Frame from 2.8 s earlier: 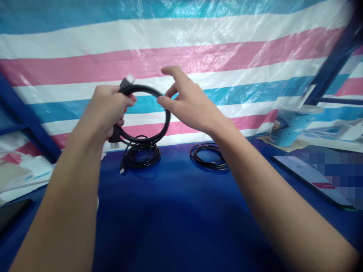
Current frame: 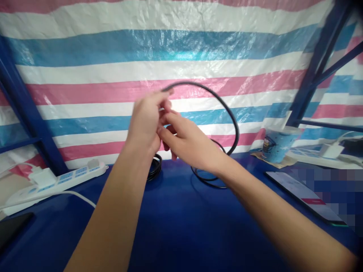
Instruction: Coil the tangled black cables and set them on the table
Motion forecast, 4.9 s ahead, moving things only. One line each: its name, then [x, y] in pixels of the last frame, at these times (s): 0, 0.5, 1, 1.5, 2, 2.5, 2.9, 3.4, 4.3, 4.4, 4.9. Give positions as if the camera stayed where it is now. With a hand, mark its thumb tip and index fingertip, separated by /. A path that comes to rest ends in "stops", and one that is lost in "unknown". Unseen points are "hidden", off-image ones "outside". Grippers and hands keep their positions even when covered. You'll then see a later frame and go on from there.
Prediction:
black HDMI cable: [207, 132] [186, 124] [196, 114] [199, 147] [198, 123] [198, 150] [192, 149] [188, 124] [177, 153] [177, 149] [170, 113]
left hand: [173, 94]/[173, 102] [164, 102]/[167, 99] [177, 100]/[173, 73] [207, 126]/[204, 130] [197, 68]/[197, 79] [190, 122]/[193, 106] [185, 117]/[184, 118] [178, 96]/[174, 92] [178, 105]/[178, 113] [179, 102]/[176, 111] [136, 105]/[132, 107]
right hand: [157, 128]/[159, 135] [187, 125]/[189, 119] [237, 51]/[238, 70] [205, 126]/[201, 130] [215, 87]/[208, 75] unknown

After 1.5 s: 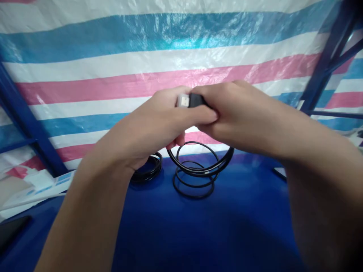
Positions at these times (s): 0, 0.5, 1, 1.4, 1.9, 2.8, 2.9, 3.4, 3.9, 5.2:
black HDMI cable: [199, 147] [196, 120] [197, 151] [191, 150] [185, 121] [173, 155] [172, 151] [163, 109] [179, 148] [190, 156]
left hand: [207, 123]/[203, 127] [190, 45]/[191, 60] [187, 119]/[190, 100] [181, 113]/[180, 114] [171, 87]/[166, 83] [172, 99]/[172, 108] [173, 95]/[170, 105] [127, 102]/[120, 104] [175, 63]/[173, 127] [183, 127]/[180, 117]
right hand: [205, 123]/[200, 127] [215, 74]/[206, 59] unknown

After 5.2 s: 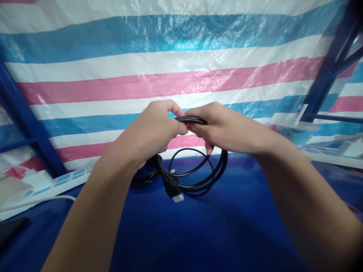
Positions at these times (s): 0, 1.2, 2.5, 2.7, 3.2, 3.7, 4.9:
black HDMI cable: [192, 157] [168, 100] [203, 99] [195, 109] [185, 119] [187, 102] [174, 127]
left hand: [186, 127]/[182, 116] [147, 107]/[138, 110] [175, 119]/[178, 127] [166, 107]/[173, 110] [168, 88]/[172, 97] [187, 96]/[175, 106] [149, 103]/[162, 105]
right hand: [188, 123]/[184, 134] [204, 62]/[186, 80] [214, 94]/[213, 90] [209, 103]/[207, 101] [194, 109]/[192, 106] [198, 110]/[196, 103] [177, 114]/[172, 120]

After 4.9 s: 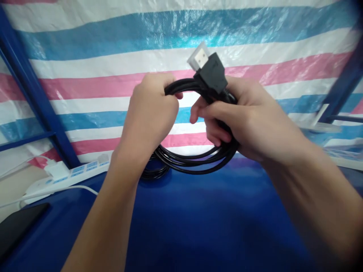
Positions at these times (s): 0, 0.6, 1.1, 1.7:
black HDMI cable: [196, 125] [205, 97] [224, 97] [188, 131]
left hand: [170, 100]/[184, 102] [189, 95]/[197, 86] [249, 84]/[293, 76] [187, 105]/[192, 110]
right hand: [201, 112]/[198, 118] [213, 89]/[210, 97] [223, 80]/[218, 98] [194, 113]/[192, 121]

